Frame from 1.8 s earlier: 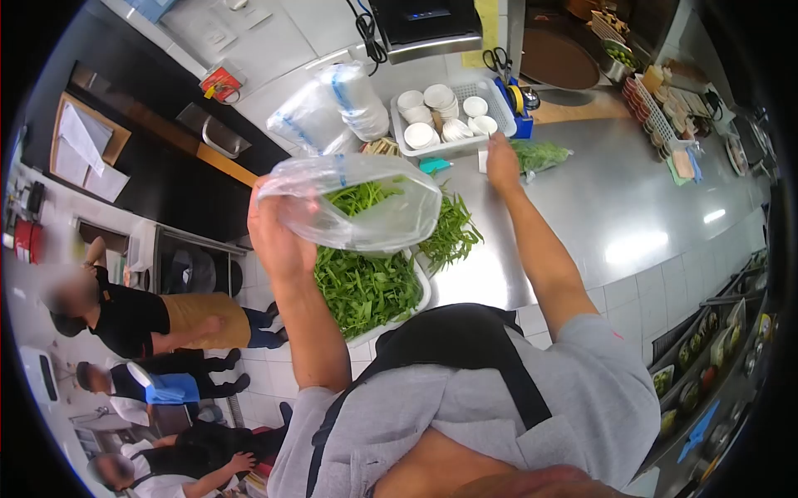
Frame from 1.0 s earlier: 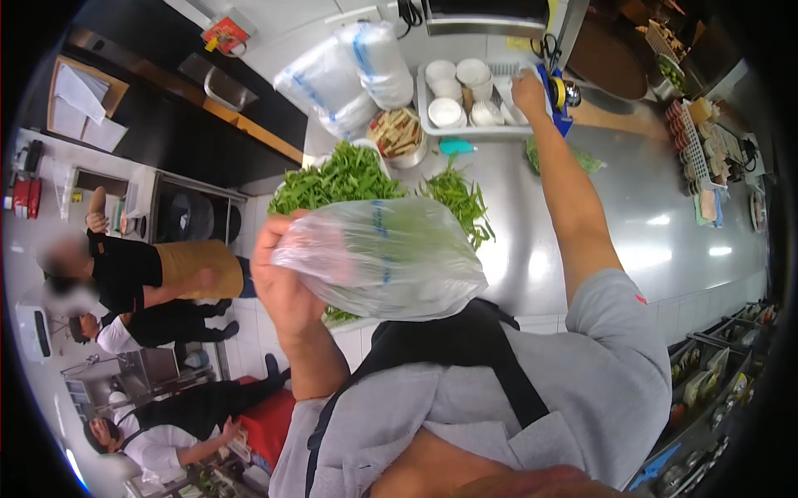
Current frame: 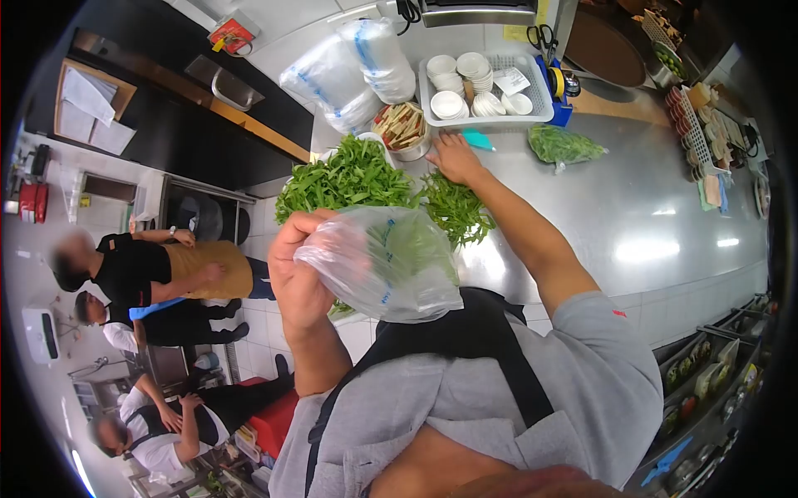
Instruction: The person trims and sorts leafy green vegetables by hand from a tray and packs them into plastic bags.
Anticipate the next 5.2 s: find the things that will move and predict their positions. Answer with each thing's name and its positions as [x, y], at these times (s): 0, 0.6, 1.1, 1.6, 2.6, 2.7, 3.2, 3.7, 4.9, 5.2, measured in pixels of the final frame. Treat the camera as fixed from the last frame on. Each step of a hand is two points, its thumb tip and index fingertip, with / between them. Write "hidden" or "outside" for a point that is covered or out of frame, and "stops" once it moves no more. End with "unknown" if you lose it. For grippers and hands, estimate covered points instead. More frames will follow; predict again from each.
clear plastic bag: [383, 263] [415, 246] [402, 251] [416, 253] [513, 192] [511, 187] [502, 161] stops
left hand: [318, 240]/[329, 234] [343, 226]/[356, 216] [347, 222]/[357, 219] [353, 223]/[367, 214] [493, 170]/[499, 166] [486, 175]/[492, 169] [352, 185]/[356, 172] [383, 292]/[380, 296] [320, 295]/[324, 286] [342, 271]/[340, 262]
right hand: [433, 154]/[435, 141] [434, 157]/[439, 145] [441, 166]/[438, 163] [449, 172]/[445, 165] [518, 194]/[529, 191] [510, 195]/[526, 183] [504, 222]/[504, 202] [413, 267]/[408, 250] [353, 260]/[352, 255] [344, 252]/[343, 246]

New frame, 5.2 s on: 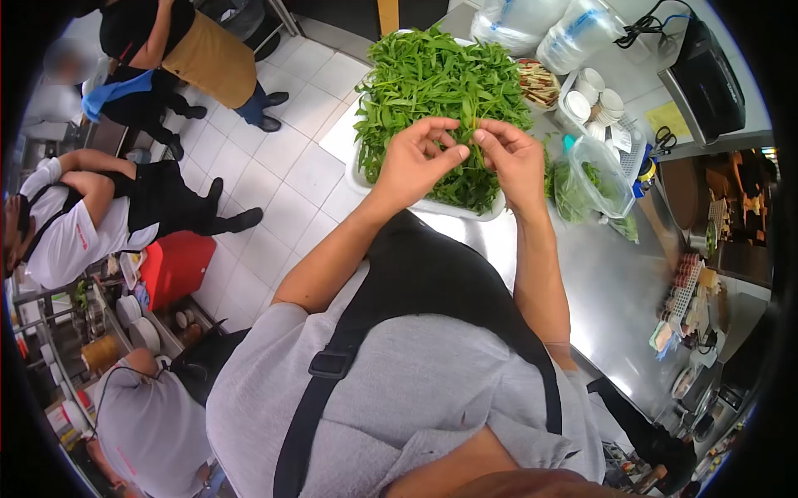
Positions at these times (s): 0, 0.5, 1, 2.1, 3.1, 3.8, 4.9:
small bunch of leafy green sprigs: [469, 122] [494, 108] [493, 116] [503, 121] [439, 109] [456, 152] [490, 152]
left hand: [463, 147]/[461, 136] [488, 139]/[484, 128] [487, 126]/[486, 126] [494, 142]/[490, 139] [444, 117]/[446, 107] [462, 164]/[460, 164] [484, 146]/[484, 150]
right hand: [479, 132]/[475, 126] [501, 128]/[505, 115] [495, 138]/[497, 130] [504, 145]/[504, 141] [527, 175]/[530, 163] [487, 187]/[483, 180] [515, 160]/[504, 161]

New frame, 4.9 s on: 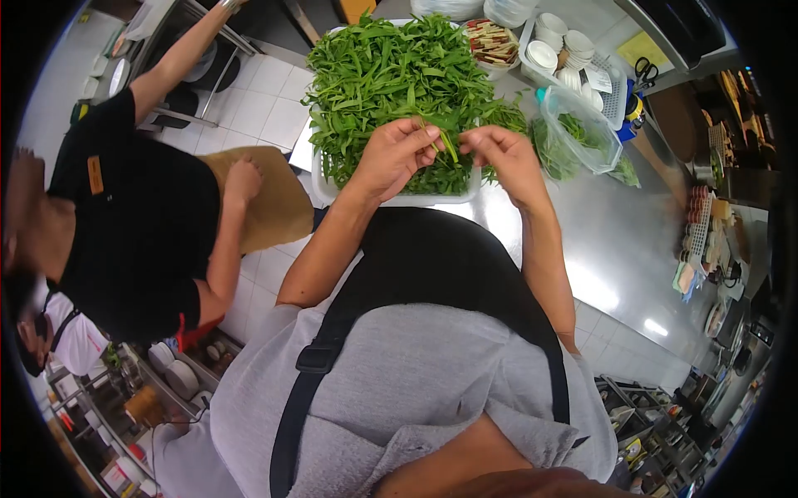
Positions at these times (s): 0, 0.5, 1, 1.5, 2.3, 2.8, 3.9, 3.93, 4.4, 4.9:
small bunch of leafy green sprigs: [443, 134] [454, 128] [347, 91] [327, 93] [404, 123] [403, 105] [420, 98] [422, 98] [411, 82] [480, 93]
left hand: [433, 131]/[435, 134] [441, 131]/[444, 130] [340, 89]/[349, 83] [333, 101]/[335, 92] [421, 141]/[414, 138] [415, 114]/[411, 113] [406, 92]/[406, 92] [409, 93]/[409, 92] [418, 79]/[422, 92] [475, 85]/[471, 97]
right hand: [472, 136]/[463, 139] [474, 140]/[469, 142] [452, 171]/[450, 165] [401, 173]/[405, 167] [438, 91]/[443, 95] [434, 103]/[435, 99] [445, 105]/[442, 106] [444, 105]/[441, 107] [515, 131]/[520, 123] [500, 106]/[490, 105]

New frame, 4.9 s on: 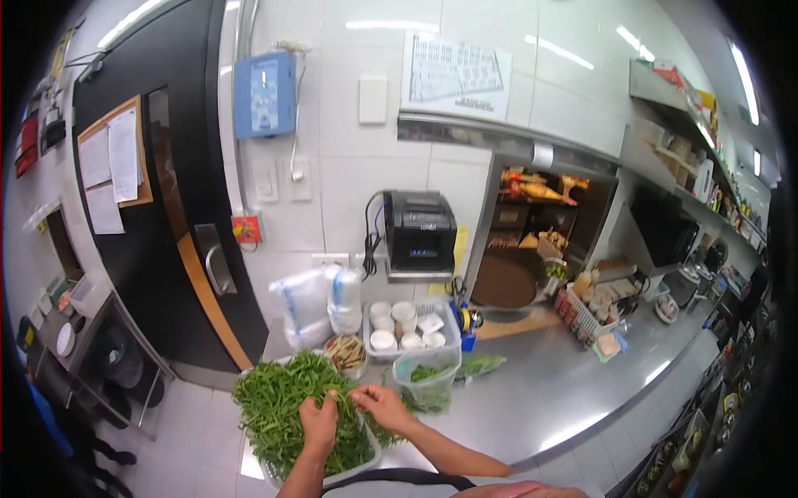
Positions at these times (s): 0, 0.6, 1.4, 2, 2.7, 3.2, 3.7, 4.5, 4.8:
small bunch of leafy green sprigs: [339, 395] [351, 395] [417, 395] [417, 393] [429, 368] hidden hidden hidden hidden
leafy green sprig with long stem: hidden hidden hidden hidden hidden hidden [319, 444] [327, 399] [307, 421]
left hand: [333, 392]/[334, 399] [348, 393]/[350, 402] [415, 411]/[410, 407] [417, 415]/[413, 408] [380, 404]/[392, 395] [303, 473]/[302, 472] [292, 447]/[292, 448] [277, 434]/[277, 432] [280, 424]/[280, 422]
right hand: [355, 396]/[351, 398] [366, 397]/[368, 400] [421, 405]/[402, 407] [415, 402]/[410, 401] [439, 367]/[431, 360] [362, 448]/[362, 446] [334, 449]/[343, 449] [333, 409]/[333, 412] [319, 421]/[319, 421]

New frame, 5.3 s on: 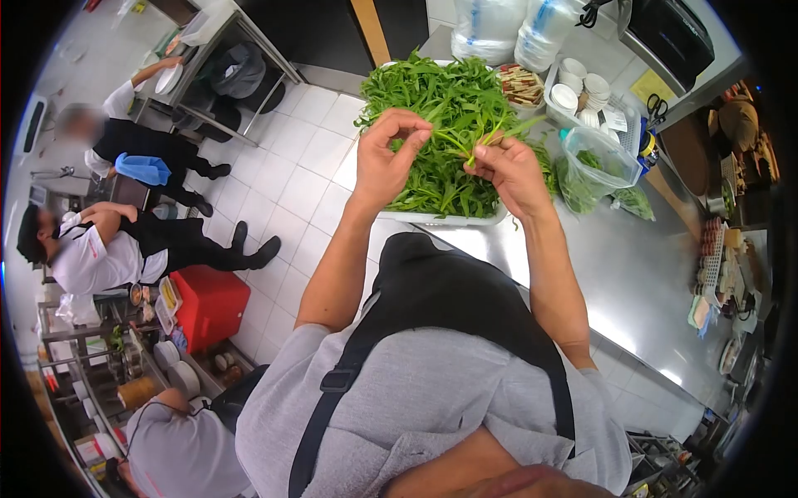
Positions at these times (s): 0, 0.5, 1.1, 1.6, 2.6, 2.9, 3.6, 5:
leafy green sprig with long stem: [474, 139] [489, 151] [522, 135] [525, 148] [522, 144] [517, 157] [505, 153] [519, 123]
left hand: [427, 134]/[427, 125] [463, 143]/[465, 146] [497, 138]/[496, 135] [510, 151]/[513, 147] [506, 146]/[504, 146] [512, 150]/[511, 149] [506, 143]/[508, 138] [522, 138]/[520, 141]
right hand: [481, 147]/[481, 146] [499, 156]/[505, 152] [532, 151]/[538, 150] [534, 153]/[540, 152] [527, 160]/[534, 159] [526, 166]/[532, 162] [551, 164]/[546, 154] [540, 180]/[551, 166]

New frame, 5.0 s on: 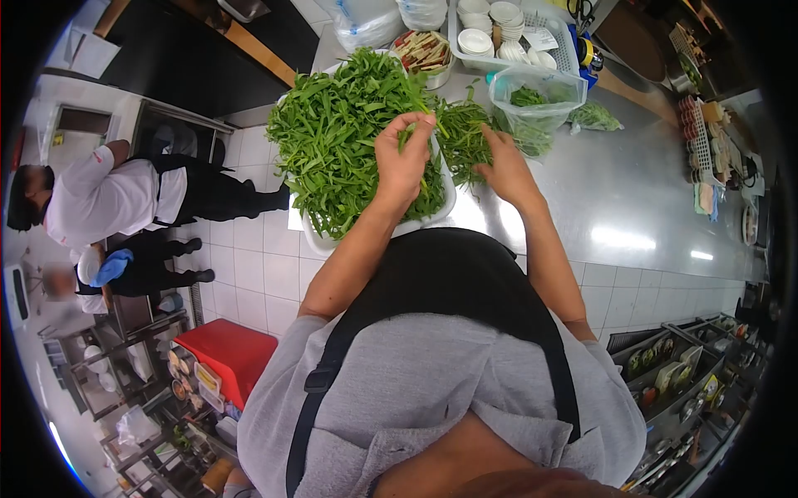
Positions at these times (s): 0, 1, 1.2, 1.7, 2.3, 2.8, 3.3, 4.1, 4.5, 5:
leafy green sprig with long stem: [421, 106] [458, 108] [525, 76] [530, 94] hidden hidden hidden hidden hidden hidden
leafy green sprig: hidden hidden hidden hidden hidden hidden [387, 183] [306, 150] [290, 161] [289, 157]
left hand: [430, 122]/[431, 124] [452, 103]/[440, 84] [469, 103]/[433, 56] [515, 255]/[552, 266] [352, 194]/[362, 184] [357, 220]/[355, 214] [400, 201]/[389, 200] [334, 162]/[337, 155] [309, 171]/[311, 157] [303, 163]/[316, 155]
right hand: [476, 149]/[482, 128] [449, 137]/[451, 130] [529, 81]/[528, 72] [536, 85]/[533, 79] [425, 179]/[416, 164] [407, 187]/[395, 169] [408, 165]/[397, 157] [420, 152]/[414, 144] [408, 178]/[406, 160] [378, 209]/[378, 204]

